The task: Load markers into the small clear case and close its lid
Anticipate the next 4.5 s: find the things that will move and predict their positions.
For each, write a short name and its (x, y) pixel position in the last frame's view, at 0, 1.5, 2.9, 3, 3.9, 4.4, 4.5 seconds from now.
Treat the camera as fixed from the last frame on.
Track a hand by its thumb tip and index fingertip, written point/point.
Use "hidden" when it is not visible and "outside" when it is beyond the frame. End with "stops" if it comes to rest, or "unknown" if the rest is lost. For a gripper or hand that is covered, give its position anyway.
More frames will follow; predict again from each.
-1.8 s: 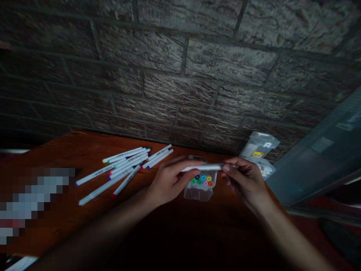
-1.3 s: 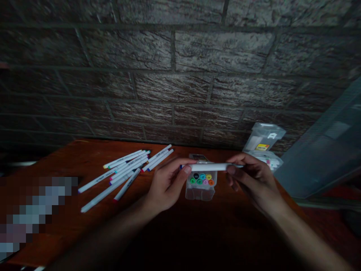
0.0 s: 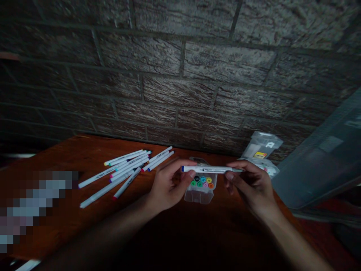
white marker with dark blue end: (213, 169) (212, 176) stops
left hand: (192, 173)/(196, 166) (198, 178)/(199, 174) (196, 179)/(197, 176) (196, 180)/(197, 176) (199, 176)/(198, 178) (200, 180)/(199, 177) (201, 181)/(199, 179)

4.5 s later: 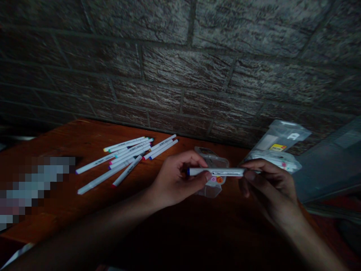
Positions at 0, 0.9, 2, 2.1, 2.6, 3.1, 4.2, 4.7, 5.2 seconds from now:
right hand: (245, 171)/(242, 167) (243, 174)/(240, 170) (246, 171)/(243, 167) (247, 170)/(245, 167) (247, 172)/(244, 168) (241, 178)/(241, 174) (247, 172)/(245, 169) (244, 177)/(242, 173) (243, 175)/(242, 172)

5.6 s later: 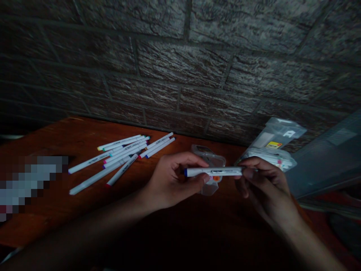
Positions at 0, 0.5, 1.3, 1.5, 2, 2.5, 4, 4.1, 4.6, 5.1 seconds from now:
left hand: (208, 178)/(209, 170) (210, 179)/(211, 169) (204, 174)/(212, 169) (203, 175)/(212, 169) (207, 176)/(207, 172) (207, 174)/(211, 170) (196, 171)/(211, 163) (194, 170)/(211, 163) (202, 170)/(211, 166) (206, 174)/(208, 170)
right hand: (243, 170)/(241, 167) (244, 169)/(242, 166) (246, 171)/(243, 168) (246, 172)/(244, 167) (243, 173)/(242, 171) (245, 171)/(243, 168) (250, 168)/(245, 166) (250, 169)/(246, 167) (248, 169)/(245, 168) (244, 174)/(241, 172)

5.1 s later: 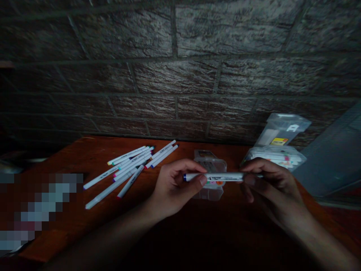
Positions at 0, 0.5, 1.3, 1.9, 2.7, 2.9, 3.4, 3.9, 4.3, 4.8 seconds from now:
white marker with dark blue end: (222, 177) (224, 175) (227, 174) (226, 173) (226, 173) (226, 173) (227, 172) (225, 175) stops
left hand: (206, 179)/(208, 175) (203, 177)/(209, 172) (195, 173)/(209, 168) (191, 168)/(209, 166) (194, 173)/(209, 167) (192, 173)/(210, 165) (199, 172)/(210, 166) (210, 181)/(209, 171) (210, 182)/(211, 172) (208, 180)/(213, 171)
right hand: (244, 176)/(241, 174) (247, 172)/(245, 170) (249, 171)/(246, 169) (248, 170)/(246, 169) (249, 169)/(247, 169) (248, 169)/(247, 169) (250, 169)/(251, 172) (246, 178)/(240, 169) (245, 177)/(242, 169) (245, 175)/(242, 168)

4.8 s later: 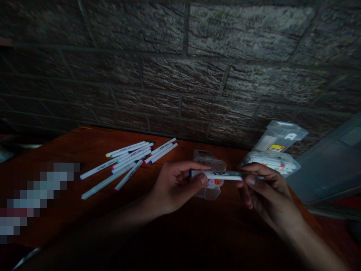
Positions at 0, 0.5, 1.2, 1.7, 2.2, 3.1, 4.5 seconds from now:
left hand: (209, 179)/(213, 171) (205, 175)/(214, 168) (201, 175)/(215, 166) (198, 174)/(215, 166) (198, 174)/(214, 166) (209, 181)/(211, 173) (211, 181)/(212, 176)
right hand: (245, 176)/(242, 170) (246, 175)/(243, 170) (248, 174)/(246, 169) (248, 174)/(246, 170) (250, 172)/(249, 179) (250, 178)/(247, 183) (245, 178)/(244, 173)

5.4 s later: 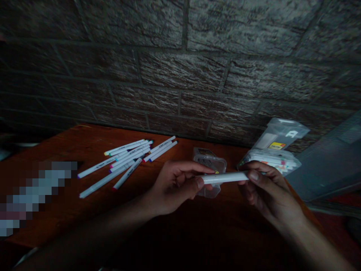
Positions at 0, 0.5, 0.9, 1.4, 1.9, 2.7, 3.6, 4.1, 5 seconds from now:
right hand: (247, 172)/(246, 171) (248, 173)/(247, 173) (249, 173)/(247, 172) (249, 173)/(247, 174) (252, 171)/(251, 180) (255, 177)/(250, 179) (245, 179)/(241, 171) (246, 178)/(243, 171) (251, 173)/(248, 167)

